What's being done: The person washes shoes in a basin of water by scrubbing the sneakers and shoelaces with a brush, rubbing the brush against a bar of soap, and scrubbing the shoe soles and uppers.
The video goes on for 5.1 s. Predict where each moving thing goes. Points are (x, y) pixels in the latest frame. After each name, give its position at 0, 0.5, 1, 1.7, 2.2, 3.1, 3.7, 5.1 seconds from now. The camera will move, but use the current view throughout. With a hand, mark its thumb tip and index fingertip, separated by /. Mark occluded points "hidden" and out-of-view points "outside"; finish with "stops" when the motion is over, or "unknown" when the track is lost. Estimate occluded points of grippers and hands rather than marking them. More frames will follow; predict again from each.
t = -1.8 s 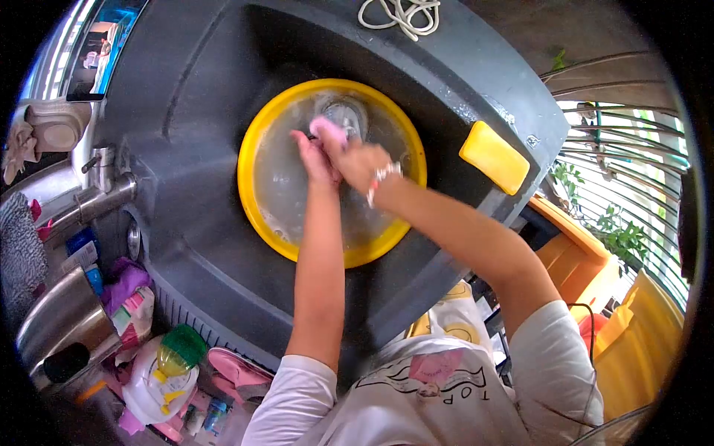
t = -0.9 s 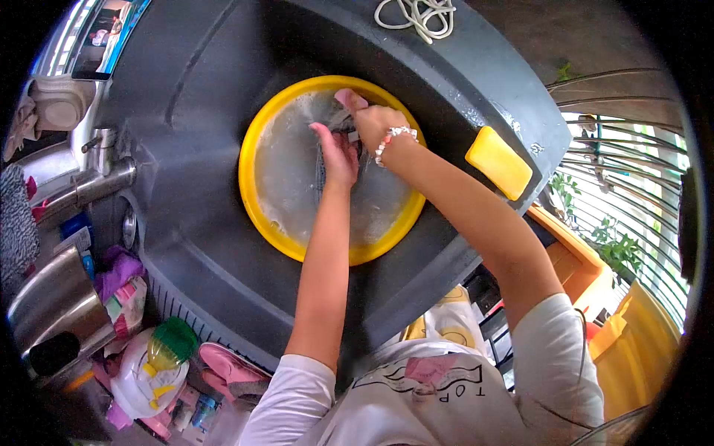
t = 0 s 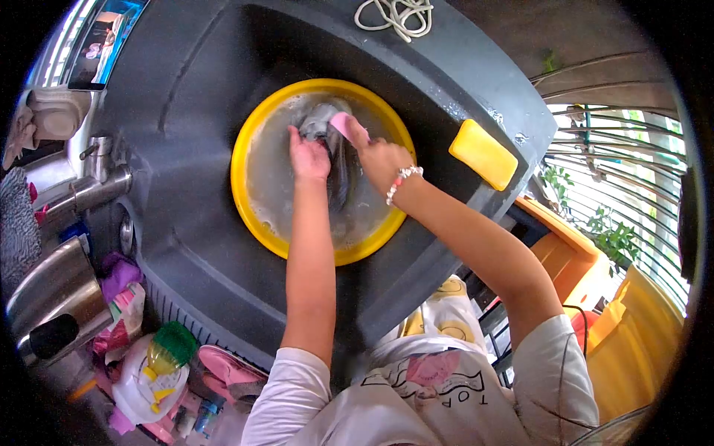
gray sneaker with tan sole: (329, 143) (321, 140) (300, 166) (306, 202) (302, 195) (315, 191) (302, 230) (235, 272)
pink scrub brush: (348, 127) (320, 135) (323, 147) (298, 175) (291, 152) (329, 160) (316, 244) (276, 315)
left hand: (289, 123)/(309, 112) (310, 129)/(313, 121) (325, 164)/(301, 154) (307, 187)/(310, 174) (329, 219)/(277, 210) (307, 223)/(285, 210) (282, 257)/(304, 235) (225, 306)/(249, 244)
right hand: (371, 152)/(358, 121) (343, 157)/(325, 138) (337, 157)/(321, 138) (315, 183)/(297, 166) (310, 159)/(286, 144) (344, 169)/(332, 153) (336, 255)/(311, 236) (302, 336)/(291, 303)

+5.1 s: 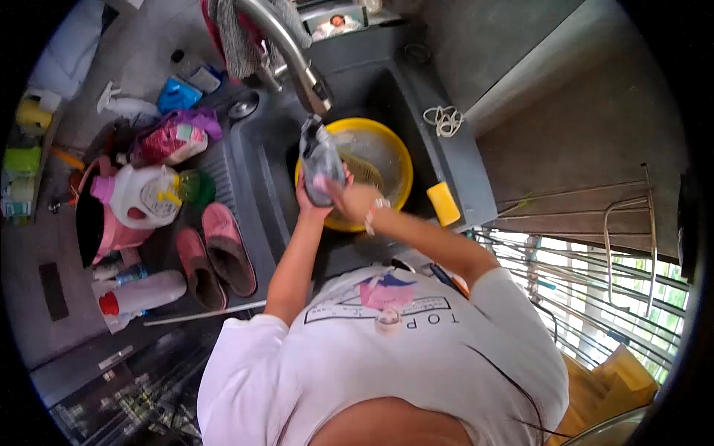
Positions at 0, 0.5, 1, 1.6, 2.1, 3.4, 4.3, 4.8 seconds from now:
gray sneaker with tan sole: (319, 159) (332, 171) (327, 176) (324, 170) (327, 185) (337, 185) (331, 178) (323, 174)
pink scrub brush: (325, 184) (340, 185) (337, 195) (340, 190) (331, 164) (358, 140) (325, 149) (334, 195)
left hand: (301, 168)/(333, 155) (312, 177)/(344, 166) (307, 178)/(332, 174) (307, 175)/(333, 163) (310, 188)/(339, 181) (325, 182)/(347, 181) (309, 156)/(342, 155) (301, 155)/(340, 152)
right hand: (331, 197)/(330, 188) (347, 201)/(343, 189) (348, 203)/(341, 192) (349, 205)/(342, 180) (335, 184)/(334, 162) (351, 155)/(353, 157) (340, 172)/(324, 154) (341, 205)/(330, 188)

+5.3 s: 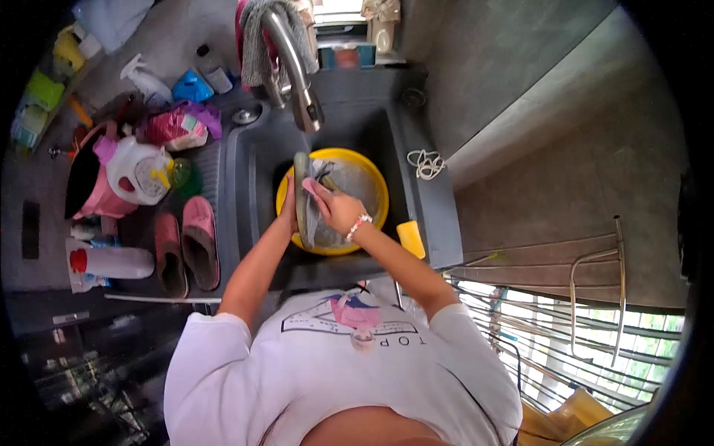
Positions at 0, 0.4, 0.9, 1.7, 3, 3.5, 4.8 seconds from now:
gray sneaker with tan sole: (308, 201) (315, 206) (313, 207) (309, 193) (298, 190) (300, 201) (295, 189)
pink scrub brush: (314, 190) (315, 175) (314, 189) (341, 192) (303, 233) (296, 213) (287, 187)
left hand: (287, 169)/(324, 175) (302, 173)/(321, 180) (312, 172)/(332, 179) (285, 174)/(308, 173) (269, 179)/(309, 175) (268, 181)/(307, 179) (263, 174)/(299, 166)
right hand: (320, 199)/(313, 181) (324, 184)/(317, 164) (325, 204)/(312, 188) (330, 205)/(328, 201) (320, 245)/(298, 229) (307, 223)/(296, 202) (302, 196)/(293, 174)

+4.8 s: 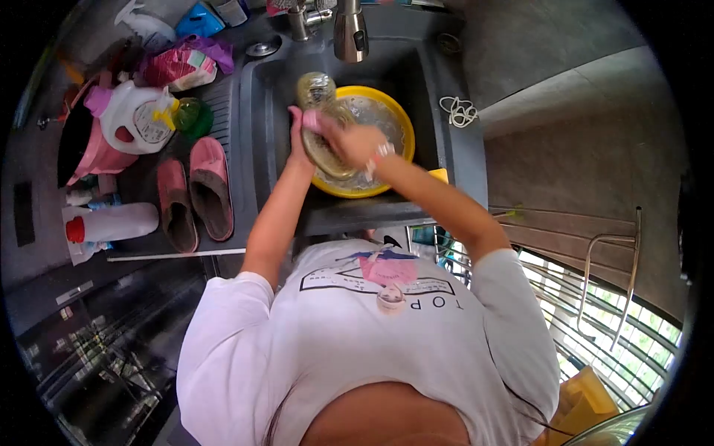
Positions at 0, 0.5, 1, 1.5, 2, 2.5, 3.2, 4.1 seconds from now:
gray sneaker with tan sole: (324, 126) (321, 135) (336, 139) (329, 138) (330, 139) (324, 133) (332, 141) (324, 141)
pink scrub brush: (317, 123) (328, 143) (355, 79) (349, 91) (351, 81) (340, 108) (353, 109) (339, 116)
left hand: (287, 108)/(329, 101) (290, 112)/(336, 111) (316, 116)/(353, 122) (311, 109)/(345, 121) (323, 117)/(344, 122) (299, 109)/(343, 117) (316, 120)/(350, 124) (299, 113)/(340, 123)
right hand: (334, 133)/(324, 108) (344, 159)/(332, 142) (361, 92)/(355, 70) (359, 105)/(353, 86) (356, 93)/(354, 83) (355, 126)/(348, 100) (361, 124)/(356, 99) (356, 135)/(348, 109)

